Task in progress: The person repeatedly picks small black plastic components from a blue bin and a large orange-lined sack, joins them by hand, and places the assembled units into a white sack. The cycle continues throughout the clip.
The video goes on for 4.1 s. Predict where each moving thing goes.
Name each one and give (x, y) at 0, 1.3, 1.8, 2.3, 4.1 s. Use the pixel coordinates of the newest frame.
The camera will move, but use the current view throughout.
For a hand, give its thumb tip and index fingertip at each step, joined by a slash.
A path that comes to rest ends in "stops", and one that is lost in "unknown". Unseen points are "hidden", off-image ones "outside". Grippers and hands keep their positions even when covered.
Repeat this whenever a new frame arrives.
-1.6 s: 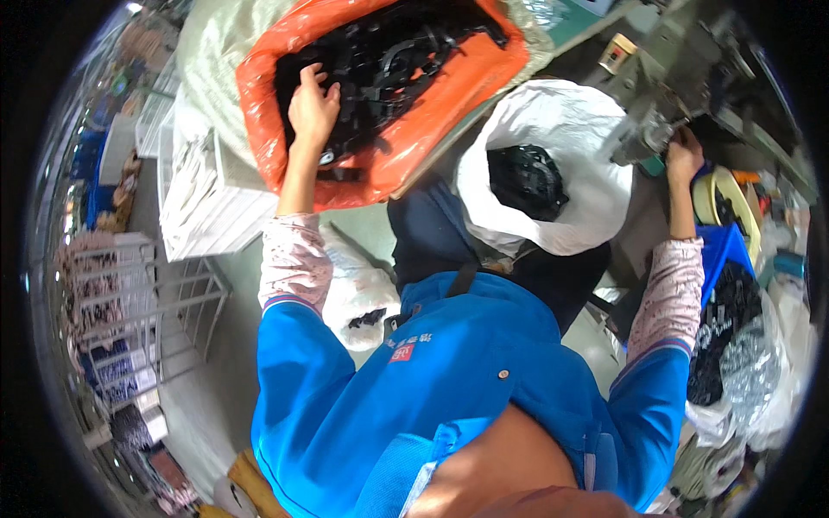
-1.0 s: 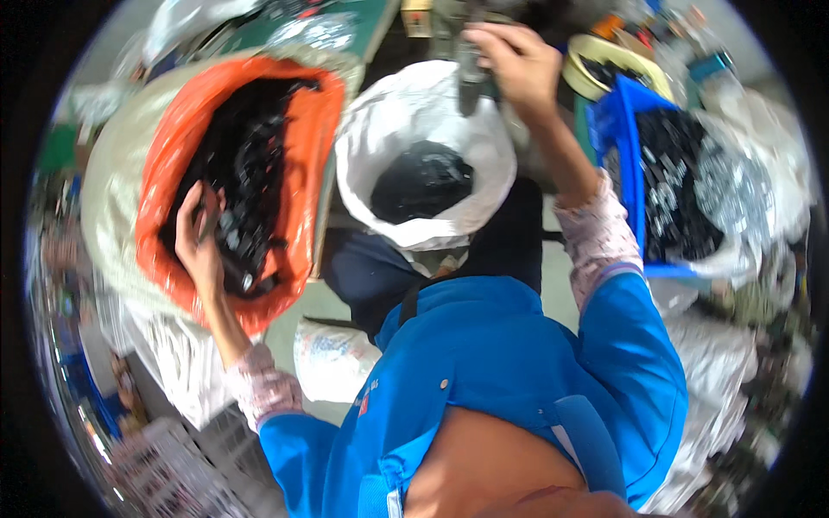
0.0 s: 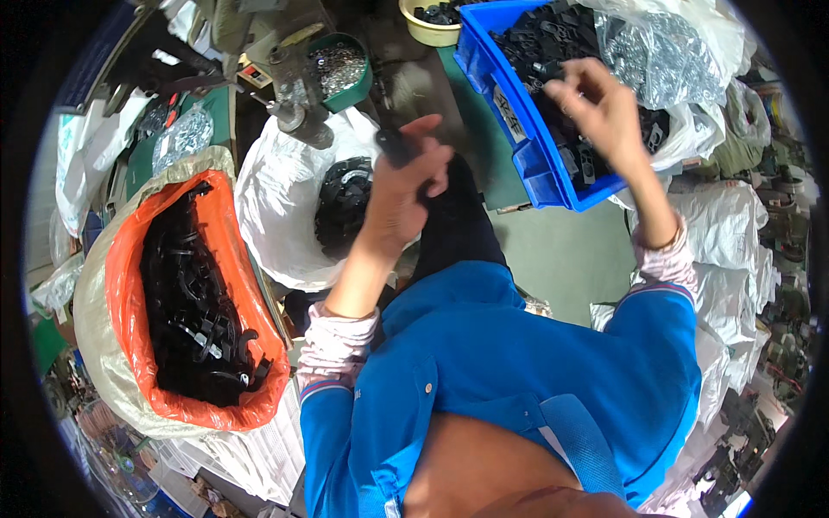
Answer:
curved black plastic lever: (402, 155) (422, 164) (399, 175) (336, 186) (368, 224)
small black plastic clip: (552, 73) (451, 151) (422, 158) (385, 159) (376, 148)
left hand: (443, 157)/(436, 120) (460, 168)/(450, 140) (430, 170)/(410, 147) (369, 169)/(356, 163) (371, 205)/(378, 169)
right hand: (554, 88)/(563, 73) (466, 138)/(461, 141) (415, 141)/(421, 138) (397, 167)/(385, 156) (390, 125)/(373, 118)

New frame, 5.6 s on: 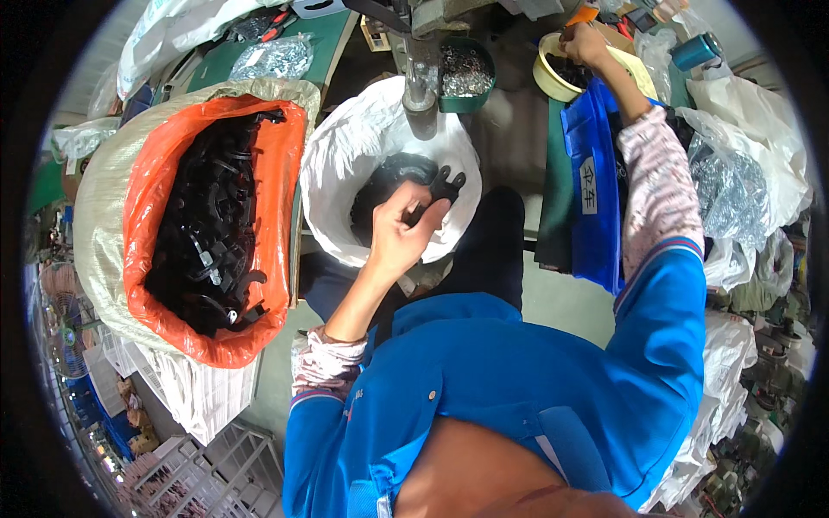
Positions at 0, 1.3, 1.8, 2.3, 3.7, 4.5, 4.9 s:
curved black plastic lever: (429, 198) (399, 165) (402, 131) (397, 72) (386, 78) hidden hidden
black plastic ratchet piece: hidden (452, 134) (443, 112) (445, 58) (433, 65) hidden hidden
left hand: (443, 206)/(428, 210) (412, 182)/(393, 184) (401, 151)/(377, 156) (393, 91)/(367, 93) (389, 92)/(366, 94) (251, 285)/(246, 264) (252, 288)/(252, 274)
right hand: (560, 44)/(563, 44) (468, 139)/(448, 119) (443, 124)/(432, 105) (451, 65)/(440, 45) (456, 65)/(457, 50) (466, 42)/(464, 33) (416, 59)/(417, 47)

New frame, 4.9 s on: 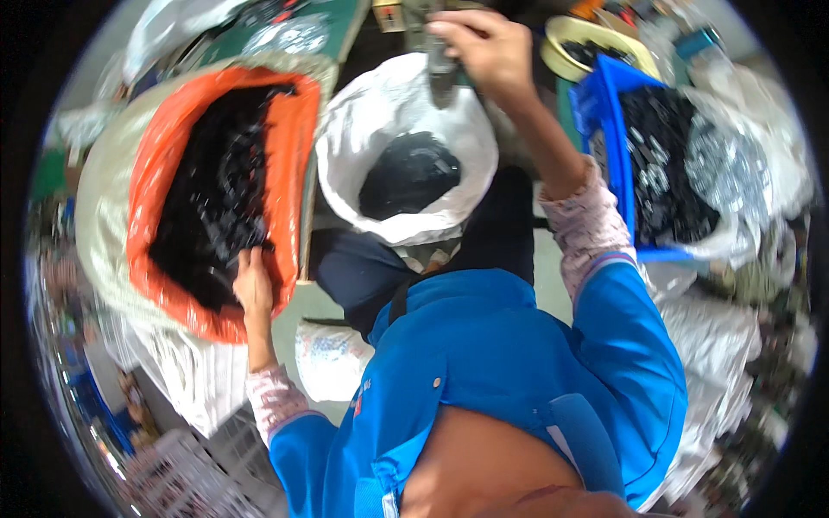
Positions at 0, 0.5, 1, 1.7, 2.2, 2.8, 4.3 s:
curved black plastic lever: hidden hidden (256, 201) (512, 197) (547, 202) (526, 167) (405, 152)
small black plastic clip: hidden hidden hidden hidden (622, 218) (562, 194) (463, 138)
left hand: (259, 264)/(259, 250) (268, 254)/(273, 239) (260, 241)/(252, 246) (520, 236)/(523, 201) (581, 195)/(582, 197) (559, 191)/(561, 173) (453, 144)/(442, 133)
right hand: (437, 29)/(437, 19) (553, 150)/(549, 143) (431, 202)/(422, 199) (593, 202)/(595, 178) (637, 233)/(639, 217) (637, 148)/(638, 141) (484, 153)/(474, 138)

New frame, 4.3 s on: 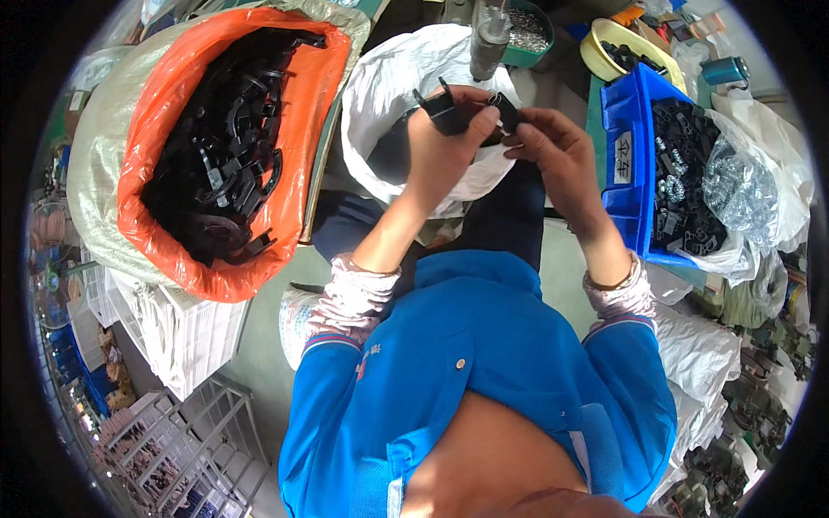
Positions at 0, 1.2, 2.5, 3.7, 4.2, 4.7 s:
curved black plastic lever: (444, 115) (450, 144) (466, 129) (483, 76) (474, 76) (479, 26)
small black plastic clip: (506, 113) (506, 76) hidden hidden hidden hidden
black plastic ratchet piece: hidden hidden hidden (555, 63) (529, 59) (527, 23)
left hand: (496, 116)/(485, 103) (469, 133)/(478, 101) (470, 139)/(457, 137) (491, 95)/(474, 92) (479, 97)/(460, 93) (474, 43)/(449, 41)
right hand: (526, 130)/(515, 115) (527, 70)/(515, 58) (630, 41)/(624, 37) (576, 65)/(560, 48) (524, 70)/(520, 46) (516, 33)/(519, 11)

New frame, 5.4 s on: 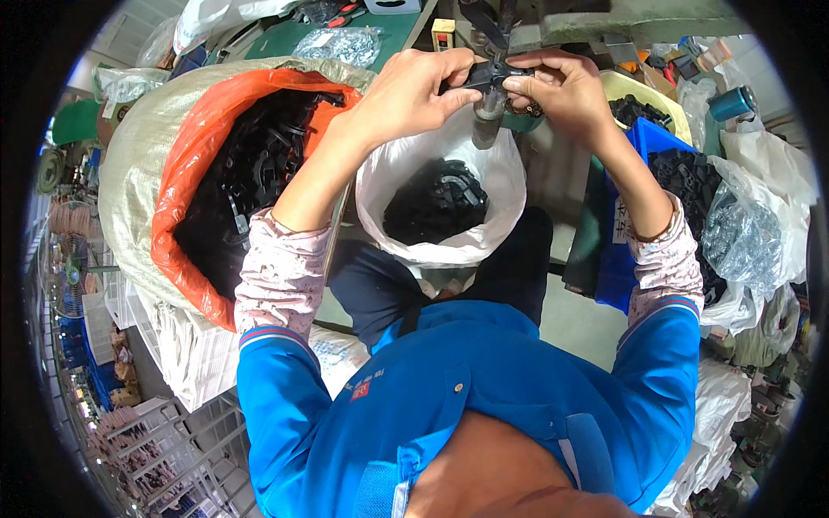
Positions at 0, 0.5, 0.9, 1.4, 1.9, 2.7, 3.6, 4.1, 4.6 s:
curved black plastic lever: hidden hidden hidden hidden hidden (281, 189) (529, 217) (544, 222) (540, 237)
left hand: (475, 98)/(444, 84) (463, 108)/(447, 93) (462, 105)/(448, 90) (456, 100)/(446, 85) (303, 194)/(290, 167) (237, 203)/(232, 191) (523, 239)/(526, 218) (568, 220)/(576, 223) (563, 232)/(562, 230)
right hand: (508, 81)/(507, 67) (506, 86)/(503, 77) (519, 88)/(512, 69) (518, 83)/(525, 71) (532, 70)/(529, 60) (505, 68)/(504, 57) (596, 230)/(598, 212) (652, 237)/(660, 221) (669, 256)/(669, 240)

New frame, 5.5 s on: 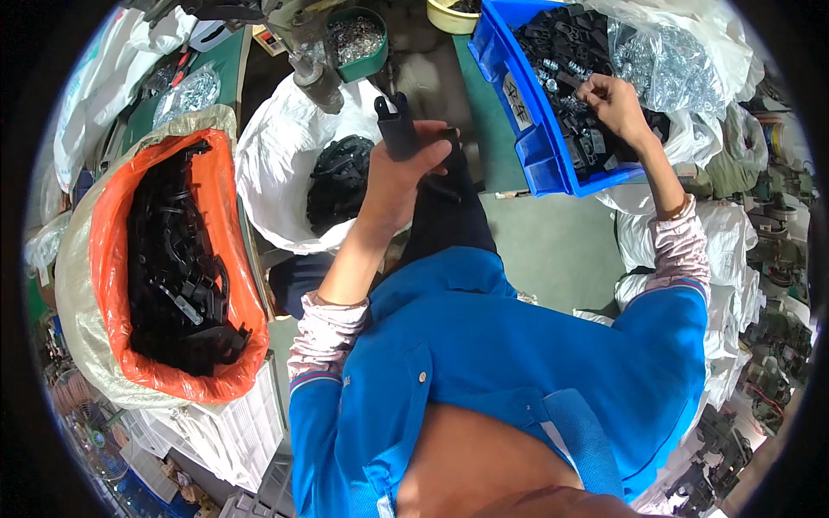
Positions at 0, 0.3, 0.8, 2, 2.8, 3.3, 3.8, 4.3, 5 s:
curved black plastic lever: (407, 142) (415, 141) (504, 98) (512, 105) (355, 118) (299, 166) (266, 187) (265, 183) (295, 187)
small black plastic clip: (448, 142) (453, 150) hidden hidden (414, 124) (319, 147) (302, 152) (307, 144) (312, 103)
small metal spring: hidden (570, 79) (553, 96) hidden (454, 82) hidden hidden hidden hidden
left hand: (444, 146)/(441, 128) (440, 136)/(453, 124) (544, 100)/(540, 92) (536, 88)/(534, 95) (408, 119)/(408, 95) (336, 157)/(318, 139) (291, 159)/(277, 147) (290, 162)/(287, 151) (295, 184)/(296, 164)
right hand: (588, 86)/(588, 86) (577, 74)/(567, 69) (567, 91)/(554, 87) (580, 101)/(579, 94) (464, 87)/(449, 72) (330, 144)/(313, 141) (317, 161)/(314, 145) (321, 141)/(311, 127) (326, 84)/(313, 78)

